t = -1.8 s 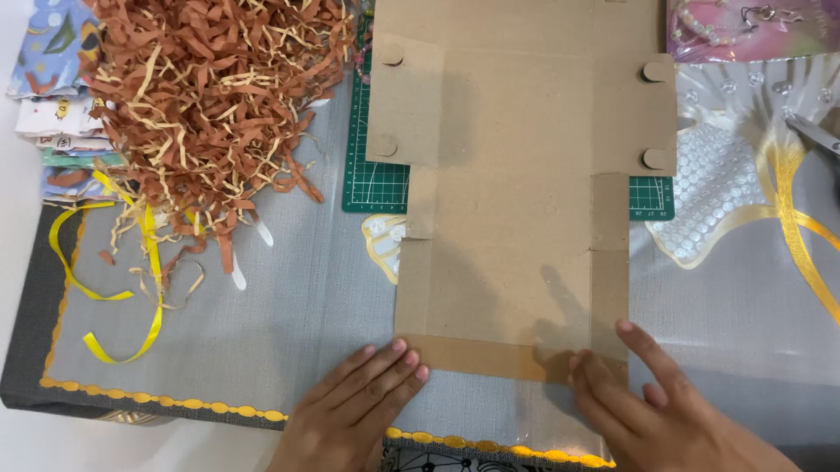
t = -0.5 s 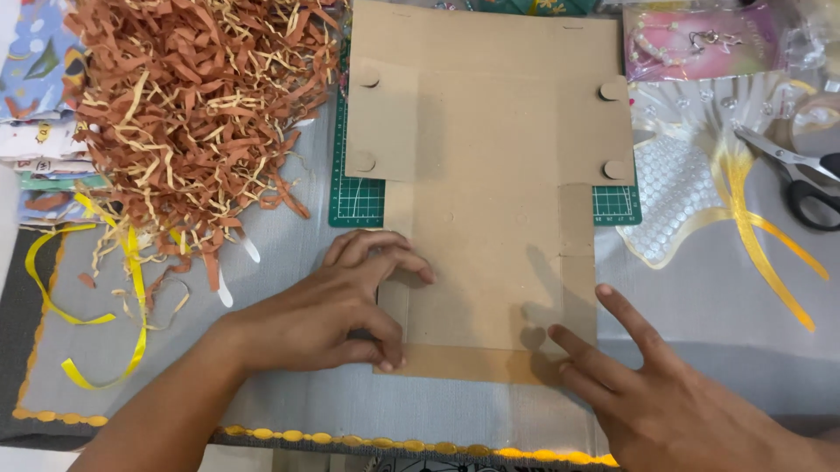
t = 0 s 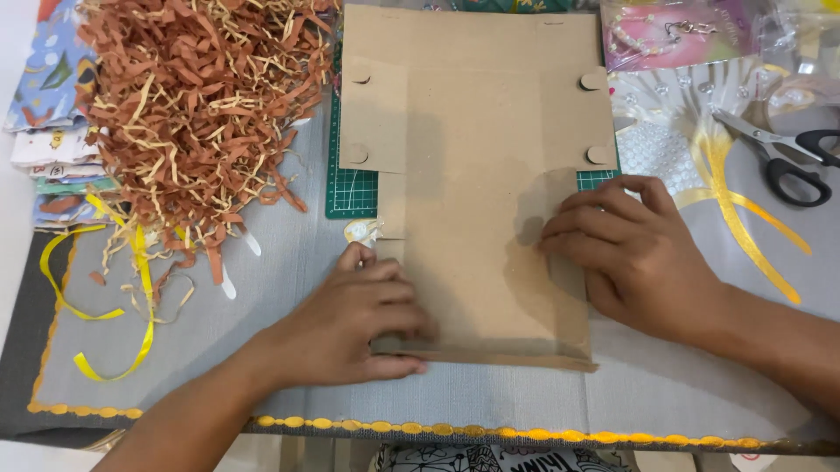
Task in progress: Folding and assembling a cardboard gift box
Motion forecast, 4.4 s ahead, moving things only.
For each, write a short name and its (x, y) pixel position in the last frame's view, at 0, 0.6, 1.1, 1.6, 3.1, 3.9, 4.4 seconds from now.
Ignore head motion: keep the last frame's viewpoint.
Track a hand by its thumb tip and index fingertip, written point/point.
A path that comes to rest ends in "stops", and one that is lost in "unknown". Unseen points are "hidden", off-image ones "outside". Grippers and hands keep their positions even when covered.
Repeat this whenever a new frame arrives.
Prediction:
flat brown cardboard box blank: (478, 177) (466, 168) (470, 171) (475, 171) (466, 183) (459, 220) (455, 226)
left hand: (431, 370)/(427, 338) (394, 400)/(404, 334) (456, 406)/(482, 374) (440, 453)/(516, 361) (390, 264)/(387, 268) (426, 348)/(447, 300) (391, 291)/(403, 280)
right hand: (597, 242)/(544, 246) (544, 273)/(529, 261) (514, 284)/(524, 239) (511, 307)/(527, 300) (548, 248)/(529, 234) (621, 191)/(580, 170) (576, 187)/(585, 153)

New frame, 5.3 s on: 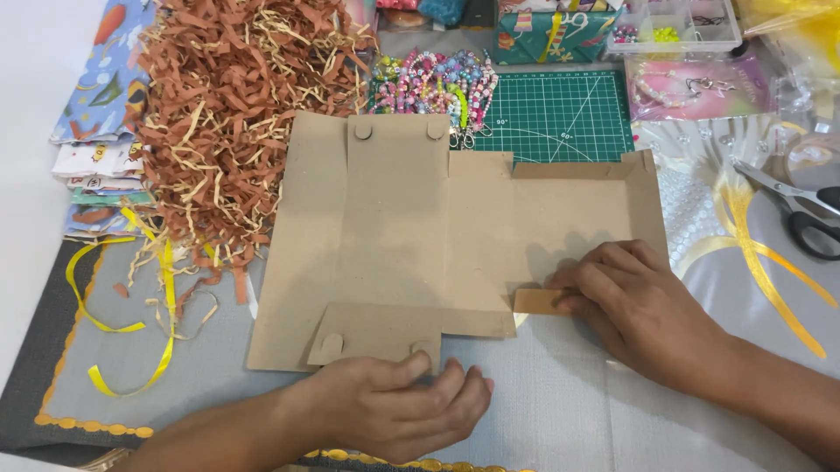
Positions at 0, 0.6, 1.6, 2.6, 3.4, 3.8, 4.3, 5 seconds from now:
left hand: (462, 421)/(484, 386) (480, 301)/(524, 276) (508, 364)/(499, 304) (445, 342)/(411, 350) (395, 360)/(403, 377) (396, 409)/(394, 379) (392, 385)/(386, 377) (415, 268)/(405, 260)
right hand: (563, 299)/(557, 287) (586, 328)/(537, 300) (572, 358)/(536, 316) (620, 358)/(629, 375) (614, 353)/(619, 379) (606, 360)/(600, 370) (576, 372)/(608, 354) (494, 349)/(452, 320)

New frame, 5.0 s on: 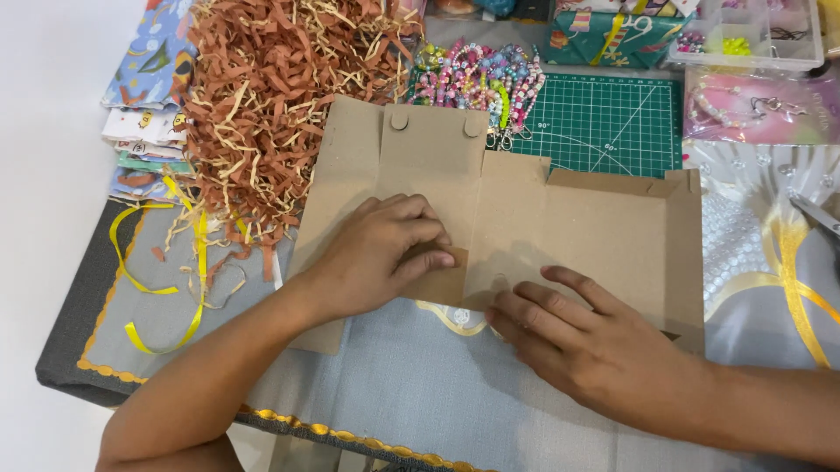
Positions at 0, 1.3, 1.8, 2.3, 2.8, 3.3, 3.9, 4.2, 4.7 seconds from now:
flat brown cardboard box blank: (486, 233) (486, 224) (486, 222) (490, 224) (550, 222) (546, 217) (554, 234) stops
left hand: (453, 261)/(443, 252) (435, 289)/(442, 263) (383, 295)/(395, 258) (348, 291)/(364, 256) (345, 364)/(419, 260) (368, 279)/(381, 279) (387, 296)/(405, 254) (408, 317)/(418, 287) (424, 326)/(411, 282)
right hand: (523, 351)/(485, 318) (491, 345)/(454, 296) (491, 345)/(457, 295) (495, 347)/(458, 294) (510, 353)/(523, 305) (508, 347)/(500, 290) (534, 377)/(522, 326) (534, 378)/(526, 335) (527, 374)/(525, 336)

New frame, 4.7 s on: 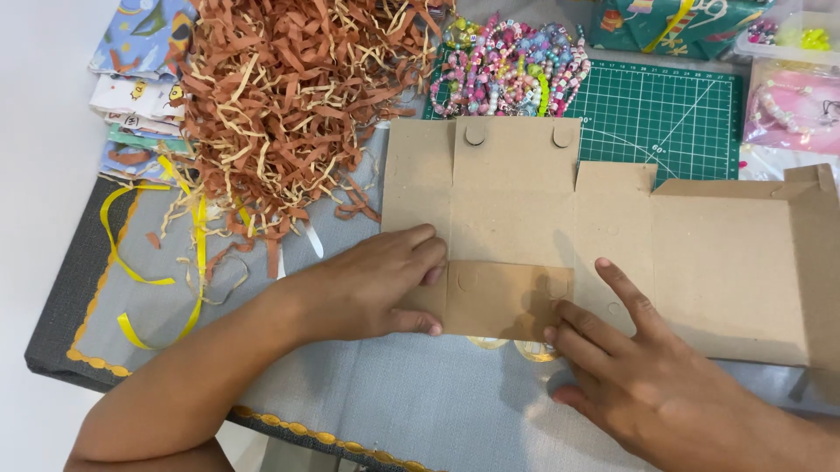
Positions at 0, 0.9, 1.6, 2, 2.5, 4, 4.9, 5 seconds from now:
flat brown cardboard box blank: (585, 243) (580, 236) (577, 234) (593, 236) (566, 248) (509, 304) (547, 323) (540, 324)
left hand: (437, 335)/(426, 287) (494, 324)/(507, 281) (491, 331)/(515, 261) (506, 354)/(532, 365) (411, 219)/(418, 197) (404, 240)/(414, 193) (453, 287)/(449, 290) (480, 244)/(474, 218)
right hand: (548, 395)/(547, 354) (607, 359)/(549, 285) (603, 303)/(556, 265) (679, 220)/(683, 138) (704, 187)/(691, 191) (702, 215)/(791, 228) (656, 169)/(672, 109) (651, 186)/(674, 102)

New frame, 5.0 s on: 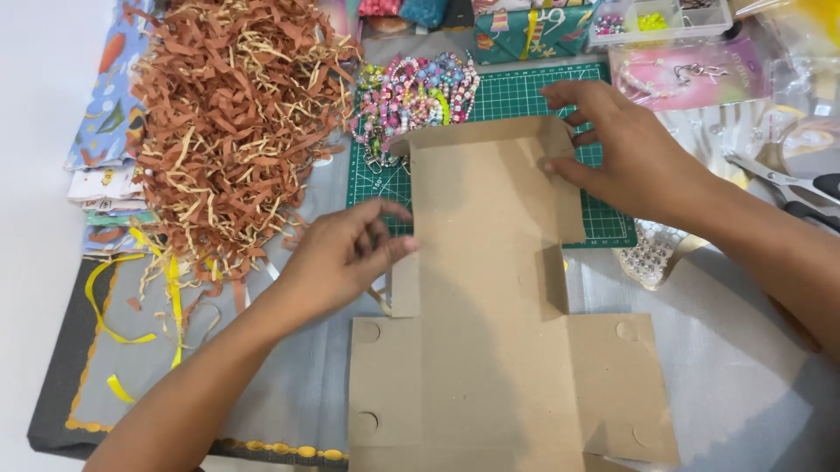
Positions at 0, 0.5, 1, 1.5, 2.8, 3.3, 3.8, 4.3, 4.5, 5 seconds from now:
left hand: (414, 244)/(408, 225) (401, 179)/(379, 132) (400, 153)/(397, 128) (398, 162)/(411, 141) (443, 169)/(433, 166) (454, 170)/(442, 195) (482, 153)/(465, 179) (516, 158)/(495, 181) (556, 162)/(541, 157) (515, 171)/(523, 192)
right hand: (552, 167)/(549, 94) (555, 142)/(570, 82) (555, 133)/(567, 108) (557, 134)/(539, 134) (558, 163)/(553, 157) (558, 164)/(548, 155) (557, 165)/(549, 154) (551, 174)/(543, 160) (553, 178)/(544, 165) (547, 191)/(537, 182)

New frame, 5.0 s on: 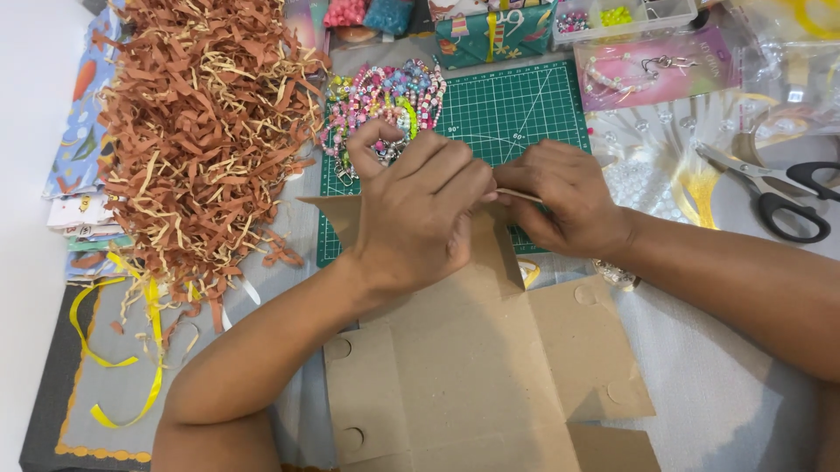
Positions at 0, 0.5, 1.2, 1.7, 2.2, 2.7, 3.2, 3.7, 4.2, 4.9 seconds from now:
flat brown cardboard box blank: (459, 321) (451, 323) (469, 290) (435, 247) (435, 241) (439, 247) (442, 252) (446, 255) (444, 259) (464, 294)
left hand: (462, 176)/(470, 196) (479, 169)/(489, 193) (375, 216)/(369, 207) (319, 178)/(315, 164) (315, 175)/(318, 170) (326, 185)/(329, 176) (280, 186)/(345, 201) (300, 199)/(331, 211) (320, 180)/(338, 161) (377, 217)/(381, 202)
right hand: (504, 192)/(494, 184) (503, 197)/(498, 192) (549, 131)/(531, 127) (486, 206)/(489, 185) (493, 182)/(494, 185) (517, 120)/(490, 151) (503, 148)/(490, 150) (511, 135)/(489, 136) (505, 155)/(496, 154) (530, 97)/(561, 131)

